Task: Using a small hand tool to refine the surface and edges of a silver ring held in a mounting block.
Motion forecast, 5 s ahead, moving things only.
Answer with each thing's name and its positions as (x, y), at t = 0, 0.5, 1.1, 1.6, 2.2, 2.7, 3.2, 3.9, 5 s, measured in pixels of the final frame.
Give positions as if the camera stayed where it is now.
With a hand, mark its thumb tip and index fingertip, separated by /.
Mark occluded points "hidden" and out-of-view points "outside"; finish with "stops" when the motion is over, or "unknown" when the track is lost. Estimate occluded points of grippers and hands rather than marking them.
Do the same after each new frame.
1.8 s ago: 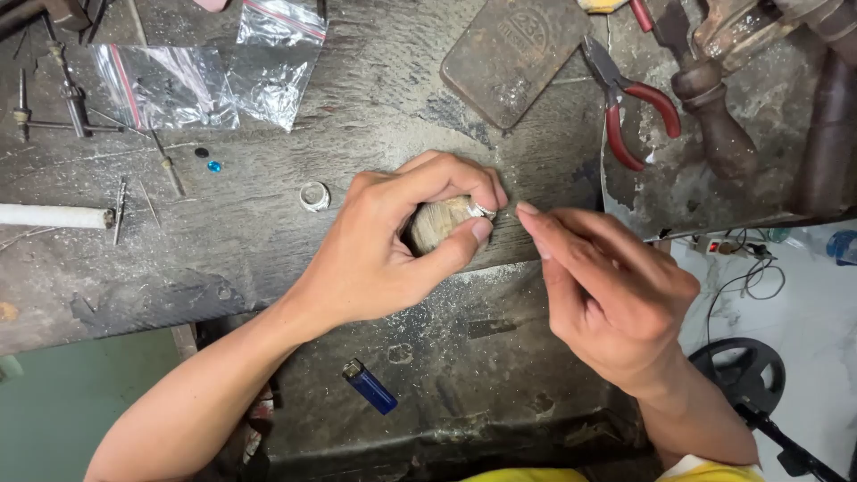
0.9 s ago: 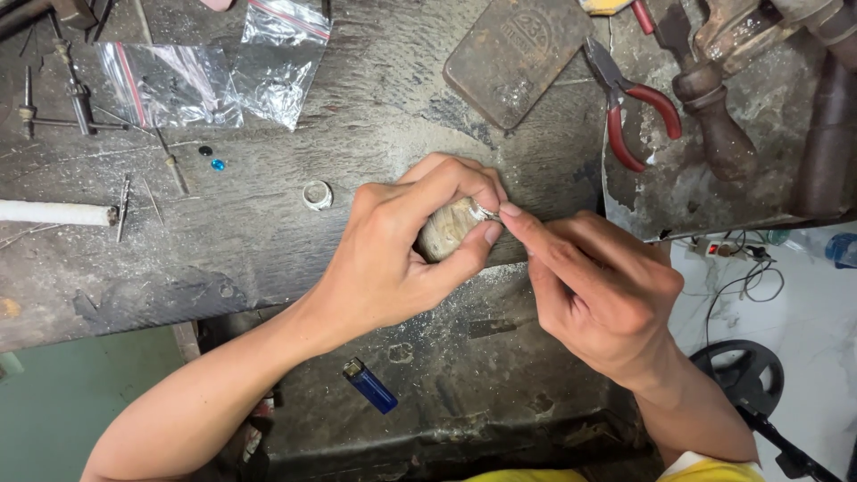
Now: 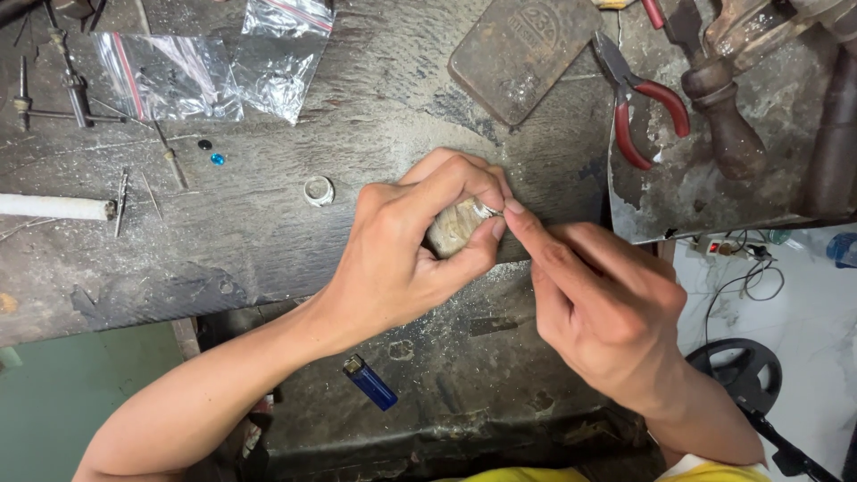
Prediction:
slim red-handled metal tool: (498, 212) (496, 214) hidden hidden (529, 183) (531, 184) (536, 186) (538, 185) (501, 214)
right hand: (543, 229)/(510, 210) (535, 255)/(509, 212) (582, 121)/(536, 90) (571, 174)/(549, 126) (574, 207)/(535, 179) (575, 209)/(538, 183) (580, 209)/(543, 182) (583, 205)/(547, 184) (548, 220)/(518, 208)

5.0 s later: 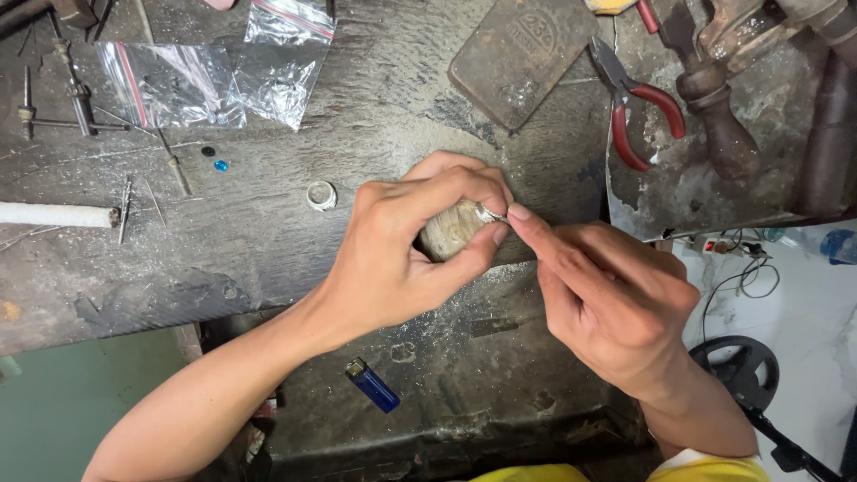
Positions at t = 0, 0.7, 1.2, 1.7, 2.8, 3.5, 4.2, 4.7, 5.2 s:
slim red-handled metal tool: (502, 218) (500, 218) (501, 218) (498, 219) (529, 89) (528, 177) (531, 179) (530, 178) (540, 181)
right hand: (548, 223)/(519, 212) (543, 227)/(513, 212) (543, 227)/(515, 217) (547, 247)/(506, 218) (573, 110)/(534, 83) (574, 208)/(537, 175) (572, 208)/(539, 180) (577, 208)/(538, 173) (580, 201)/(551, 177)

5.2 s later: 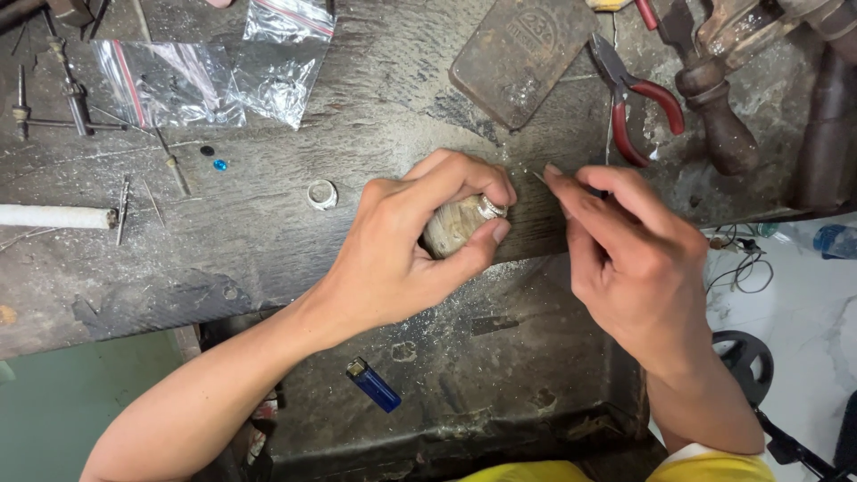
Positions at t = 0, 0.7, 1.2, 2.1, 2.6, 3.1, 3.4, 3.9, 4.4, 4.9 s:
slim red-handled metal tool: (540, 177) (542, 172) (521, 218) (501, 217) (501, 216) (497, 218) (503, 219) (528, 88) (520, 124) (512, 156)
right hand: (579, 196)/(550, 173) (576, 191)/(553, 168) (559, 223)/(532, 212) (545, 218)/(513, 209) (545, 220)/(513, 210) (536, 242)/(506, 211) (548, 236)/(511, 213) (576, 108)/(536, 81) (558, 178)/(539, 138) (544, 175)/(522, 151)

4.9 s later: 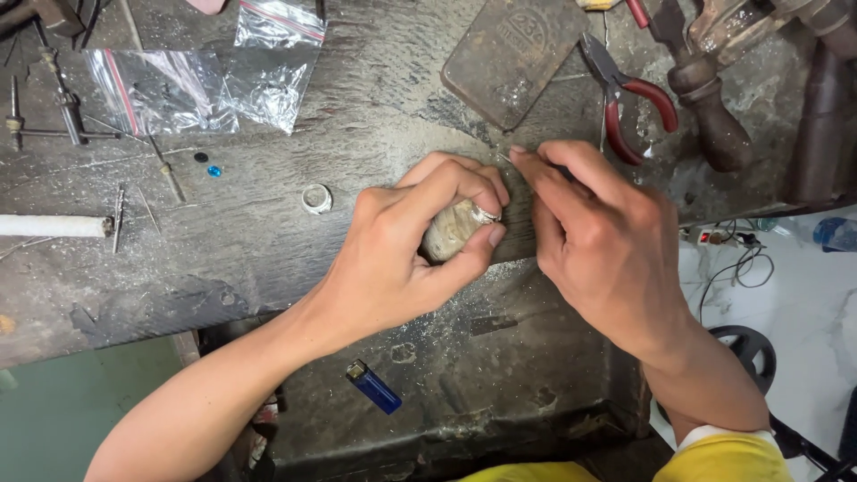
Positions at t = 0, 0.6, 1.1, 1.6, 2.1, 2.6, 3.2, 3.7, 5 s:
slim red-handled metal tool: (506, 158) (527, 165) (529, 165) (534, 193) (494, 218) (491, 217) (492, 216) (490, 218) hidden
right hand: (539, 176)/(516, 152) (562, 186)/(537, 164) (565, 188)/(537, 160) (565, 210)/(554, 192) (542, 219)/(509, 212) (530, 217)/(503, 209) (532, 219)/(504, 208) (531, 228)/(497, 215) (534, 242)/(494, 219)

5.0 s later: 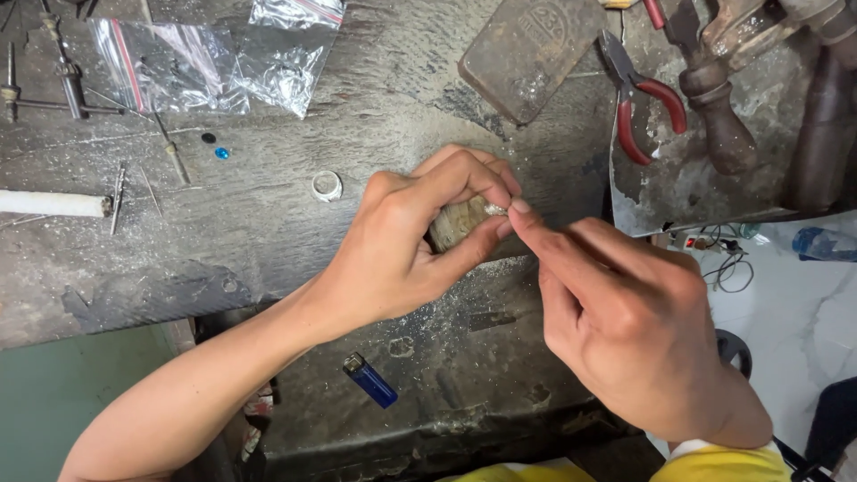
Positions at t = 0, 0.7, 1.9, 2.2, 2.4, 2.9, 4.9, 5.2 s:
silver ring with patterned band: (494, 209) (492, 211) (495, 211) (493, 211) (492, 212) (494, 213) (466, 172) (473, 179)
slim red-handled metal tool: hidden hidden (506, 215) (504, 213) (504, 213) (505, 215) (603, 169) (603, 169)
left hand: (511, 224)/(502, 207) (501, 221)/(501, 213) (510, 223)/(502, 209) (508, 225)/(499, 211) (500, 225)/(500, 214) (508, 229)/(500, 209) (473, 195)/(483, 146) (474, 192)/(477, 152)

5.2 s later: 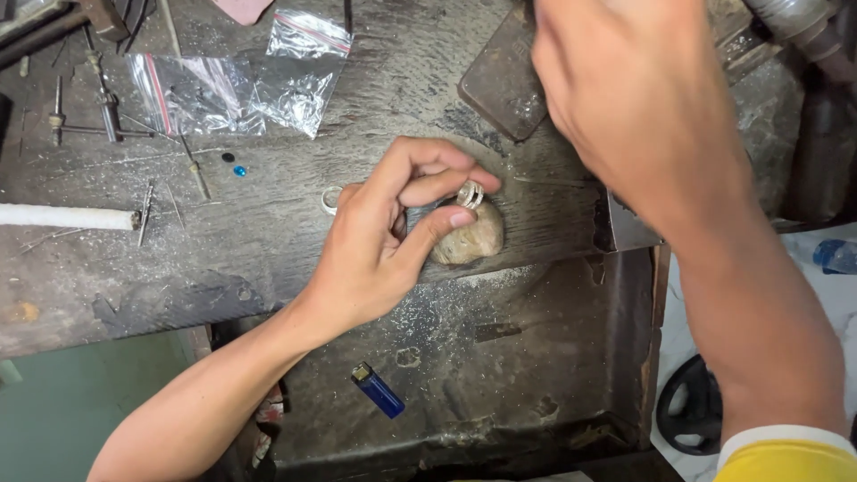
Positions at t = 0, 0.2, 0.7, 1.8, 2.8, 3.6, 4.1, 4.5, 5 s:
silver ring with patterned band: (470, 194) (474, 201) (482, 206) (475, 205) (477, 205) (476, 203) (477, 206) stops
graver with brown wooden handle: hidden (607, 153) (560, 263) (544, 264) (544, 264) (546, 263) (546, 259) (538, 265) (540, 268)
left hand: (471, 207)/(473, 169) (471, 211)/(478, 196) (472, 209)/(467, 223) (462, 207)/(463, 213) (463, 209)/(462, 215) (466, 208)/(448, 223) (466, 210)/(442, 226) (463, 215)/(445, 224) (458, 213)/(437, 228)
right hand: (573, 8)/(553, 26) (596, 149)/(578, 114) (531, 237)/(513, 219) (511, 227)/(497, 218) (510, 225)/(497, 224) (511, 222)/(497, 222) (510, 224)/(498, 227) (503, 227)/(505, 237) (502, 227)/(500, 249)

